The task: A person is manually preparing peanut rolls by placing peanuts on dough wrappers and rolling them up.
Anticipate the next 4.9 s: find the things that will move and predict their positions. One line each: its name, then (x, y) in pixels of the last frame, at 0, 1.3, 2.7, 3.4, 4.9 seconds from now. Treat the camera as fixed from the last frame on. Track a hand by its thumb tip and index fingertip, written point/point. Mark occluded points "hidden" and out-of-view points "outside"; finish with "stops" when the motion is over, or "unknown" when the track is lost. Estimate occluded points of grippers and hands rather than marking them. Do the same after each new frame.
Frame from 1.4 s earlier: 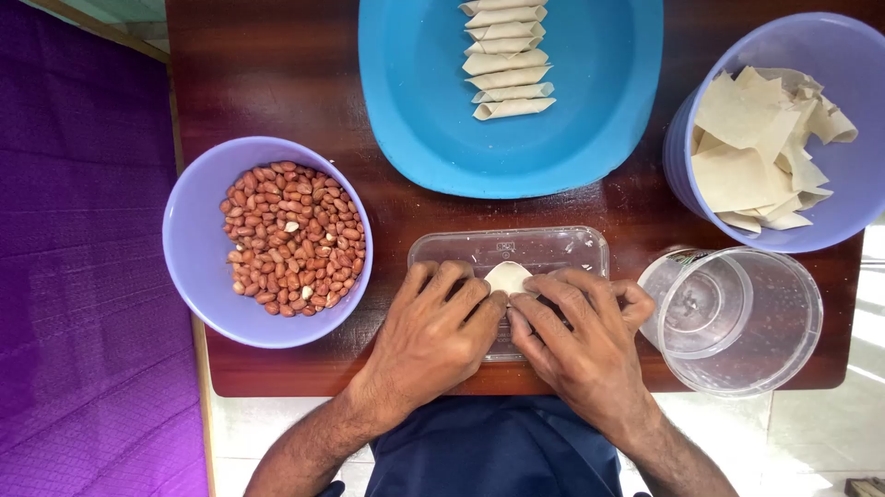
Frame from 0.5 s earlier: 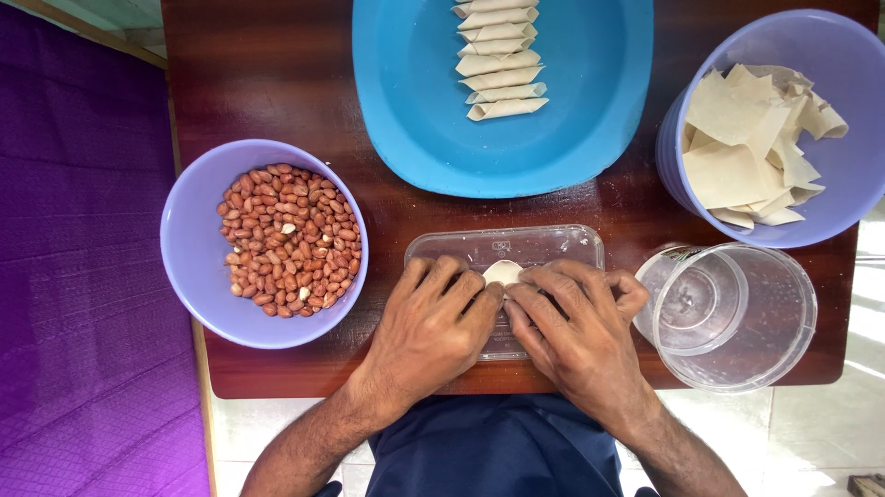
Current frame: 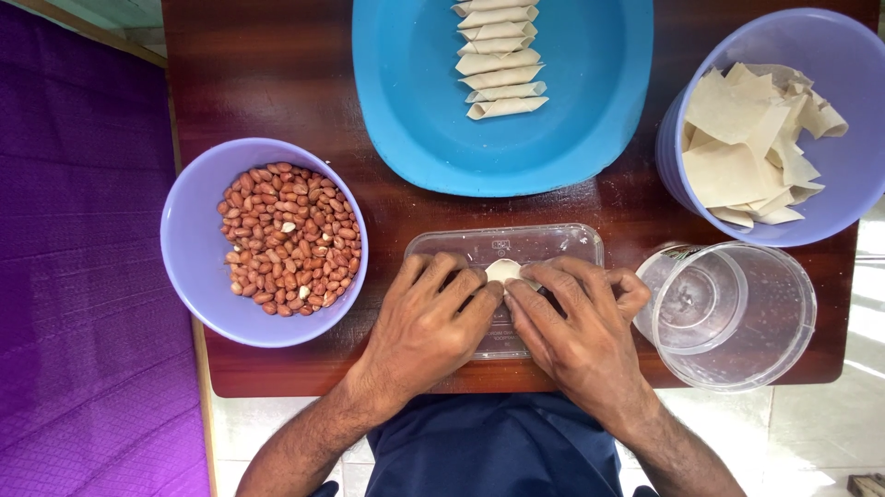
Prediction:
rolled dough wrapper with peanuts: (503, 276) (506, 273) (502, 282) (501, 282) (510, 333)
left hand: (487, 281)/(487, 291) (485, 272)/(492, 271) (496, 280)/(485, 286) (500, 279)/(485, 278) (518, 345)/(527, 325)
right hand: (516, 295)/(511, 285) (517, 284)/(515, 273) (512, 290)/(512, 282) (513, 287)/(511, 276) (532, 352)/(535, 336)

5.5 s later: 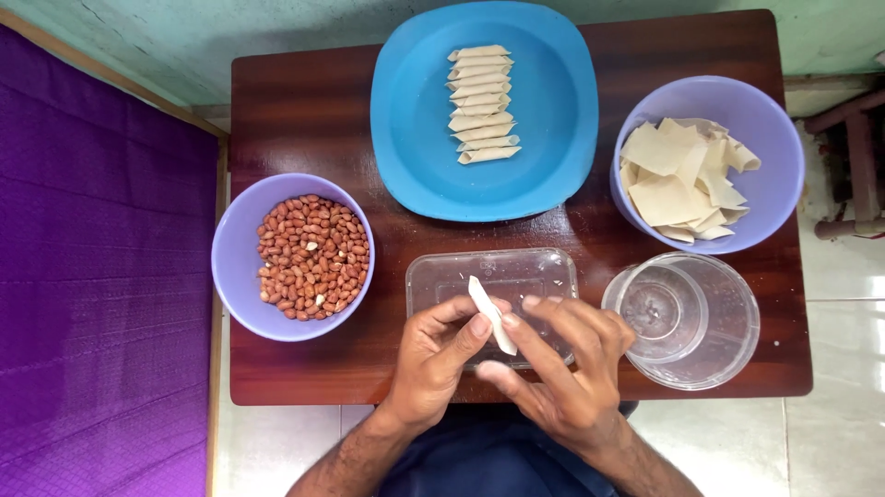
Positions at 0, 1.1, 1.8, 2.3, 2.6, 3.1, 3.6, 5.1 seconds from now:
rolled dough wrapper with peanuts: (492, 315) (464, 338) (466, 331) (477, 320) (514, 325) stops
left hand: (490, 320)/(505, 308) (463, 347)/(475, 329) (465, 340)/(474, 323) (478, 327)/(493, 314) (513, 332)/(525, 322) (521, 325)/(524, 320) (513, 326)/(517, 318) (514, 328)/(518, 324)
right hand: (479, 367)/(508, 319) (577, 375)/(645, 352) (597, 381)/(643, 350) (636, 385)/(679, 373) (561, 387)/(592, 397) (551, 338)/(589, 372) (539, 330)/(566, 358) (554, 341)/(572, 359)

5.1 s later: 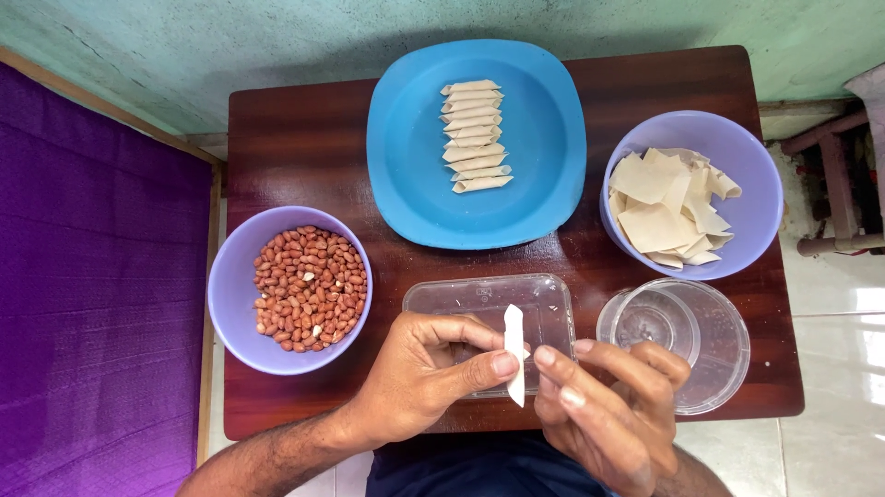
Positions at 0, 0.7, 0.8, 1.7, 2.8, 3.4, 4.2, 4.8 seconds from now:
rolled dough wrapper with peanuts: (514, 355) (512, 352) (512, 351) (497, 339) (467, 362) (444, 357) (442, 354) (461, 346)
left hand: (513, 363)/(517, 358) (508, 361)/(515, 356) (508, 360)/(512, 354) (499, 348)/(505, 334) (474, 369)/(471, 355) (448, 369)/(450, 353) (449, 363)/(424, 304) (462, 361)/(433, 311)
right hand: (553, 376)/(572, 397) (543, 380)/(560, 394) (544, 363)/(557, 368) (538, 354)/(524, 331) (554, 351)/(523, 330) (500, 330)/(506, 329) (501, 330)/(508, 324) (505, 372)/(515, 332)

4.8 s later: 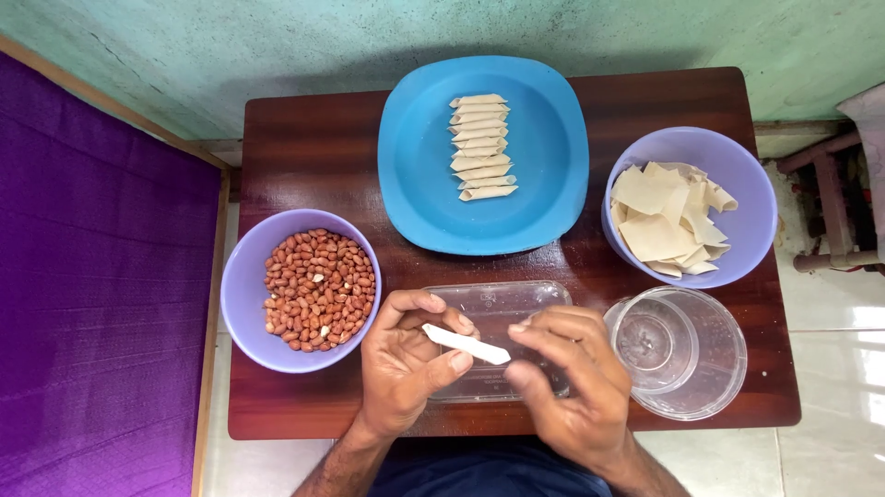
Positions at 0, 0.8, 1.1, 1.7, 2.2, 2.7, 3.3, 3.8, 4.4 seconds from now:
rolled dough wrapper with peanuts: (466, 344) (478, 354) (480, 354) (478, 347) (479, 347) (481, 346) (485, 347) (488, 348) (502, 292)
left hand: (467, 359)/(440, 310) (490, 367)/(448, 311) (491, 368)/(447, 310) (486, 360)/(445, 307) (487, 362)/(447, 310) (488, 358)/(446, 308) (485, 360)/(453, 317) (488, 364)/(473, 333) (481, 302)/(477, 288)
right hand: (508, 369)/(518, 331) (488, 356)/(486, 346) (488, 353)/(492, 344) (495, 342)/(488, 337) (493, 346)/(484, 336) (493, 346)/(490, 334) (485, 354)/(492, 341) (491, 363)/(502, 349) (513, 308)/(505, 284)

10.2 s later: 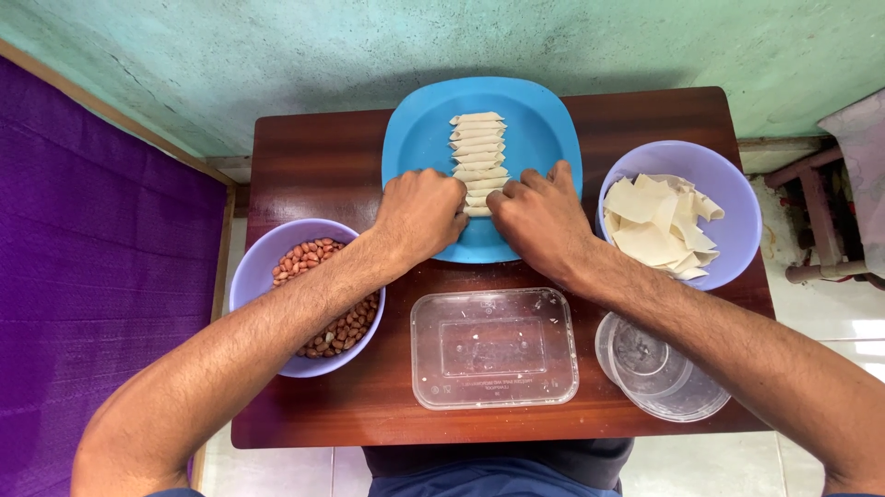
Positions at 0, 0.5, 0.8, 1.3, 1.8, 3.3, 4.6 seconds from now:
flat square dough wrapper: hidden hidden hidden hidden hidden (648, 210) (648, 172)
left hand: (454, 214)/(450, 213) (455, 219)/(449, 214) (455, 222)/(450, 214) (455, 226)/(452, 219) (464, 211)/(453, 213) (619, 226)/(638, 188) (644, 162)/(653, 154)
right hand: (505, 207)/(506, 212) (502, 207)/(505, 209) (506, 209)/(505, 208) (509, 215)/(506, 212) (537, 194)/(535, 187) (685, 245)/(676, 239) (681, 243)/(679, 233)

